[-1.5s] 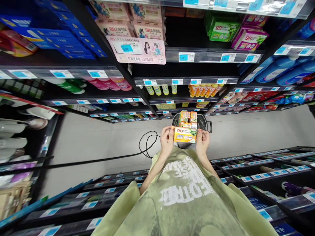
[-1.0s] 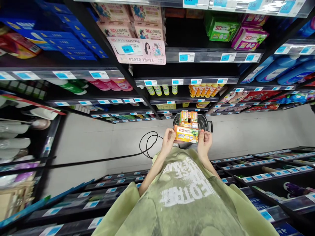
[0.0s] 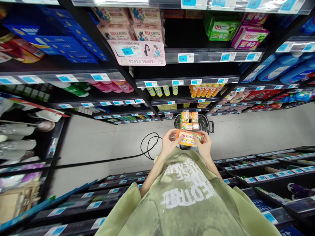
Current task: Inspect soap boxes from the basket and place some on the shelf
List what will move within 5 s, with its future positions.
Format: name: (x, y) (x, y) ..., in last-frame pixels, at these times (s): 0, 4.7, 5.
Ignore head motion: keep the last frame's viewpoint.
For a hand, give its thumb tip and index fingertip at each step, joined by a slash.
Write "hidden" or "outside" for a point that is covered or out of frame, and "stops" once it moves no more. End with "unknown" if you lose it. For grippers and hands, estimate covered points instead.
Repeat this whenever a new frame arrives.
left hand: (183, 137)/(179, 131) (184, 132)/(186, 133) (186, 135)/(188, 135)
right hand: (193, 137)/(197, 133) (174, 27)/(174, 24) (194, 99)/(193, 98)

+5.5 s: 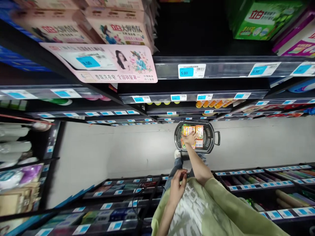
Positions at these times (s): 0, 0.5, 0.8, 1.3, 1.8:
orange soap box: (188, 130) (184, 157) (177, 201) (190, 229) (185, 233)
left hand: (185, 174)/(188, 172) (175, 172)/(174, 163) (171, 182)/(166, 154) (168, 200)/(170, 163) (165, 208)/(171, 170)

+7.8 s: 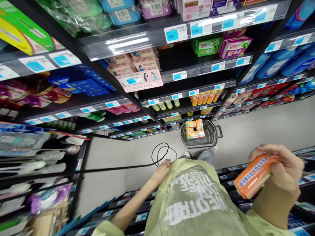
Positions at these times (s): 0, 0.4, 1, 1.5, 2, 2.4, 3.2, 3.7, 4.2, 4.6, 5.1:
orange soap box: hidden (252, 174) (238, 162) (237, 165) (236, 164) (233, 159) (203, 144) (207, 142) (195, 144) (198, 144) (200, 145)
left hand: (166, 168)/(171, 166) (173, 168)/(172, 168) (176, 169)/(178, 170) (176, 166)/(176, 167) (175, 165)/(176, 167) (177, 164)/(180, 165) (201, 155)/(191, 130) (199, 147)/(204, 138) (200, 146)/(194, 133) (203, 152)/(196, 132) (200, 147)/(192, 129)

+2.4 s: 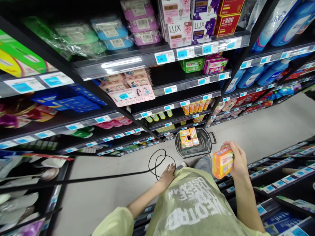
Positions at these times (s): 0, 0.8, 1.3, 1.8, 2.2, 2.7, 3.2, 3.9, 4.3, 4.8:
orange soap box: (223, 163) (196, 151) (199, 149) (188, 152) (191, 152) (193, 153) (192, 152) (189, 150) (188, 151) (203, 159)
left hand: (173, 176)/(177, 176) (194, 162)/(183, 138) (193, 155)/(196, 146) (193, 153)/(187, 142) (195, 160)/(188, 140) (193, 155)/(184, 138) (186, 149)/(183, 139) (184, 147)/(181, 137) (183, 150)/(184, 143) (206, 172)/(205, 149)
right hand: (230, 141)/(225, 146) (207, 144)/(204, 141) (205, 150)/(209, 144) (192, 162)/(200, 144) (194, 162)/(201, 144) (202, 148)/(191, 160) (199, 146)/(192, 161) (197, 148)/(191, 151) (192, 161)/(200, 148) (194, 161)/(201, 144)

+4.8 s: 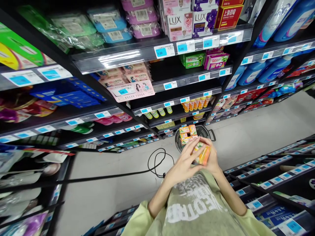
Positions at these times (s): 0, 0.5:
left hand: (204, 166)/(204, 144) (195, 156)/(191, 138)

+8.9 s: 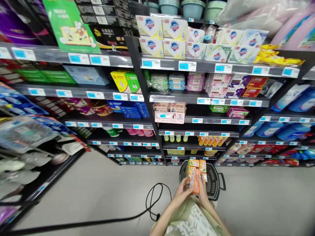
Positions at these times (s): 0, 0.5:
orange soap box: (194, 180) (195, 196)
left hand: (192, 186)/(191, 177) (195, 196)/(192, 183)
right hand: (198, 176)/(198, 171) (197, 191)/(196, 181)

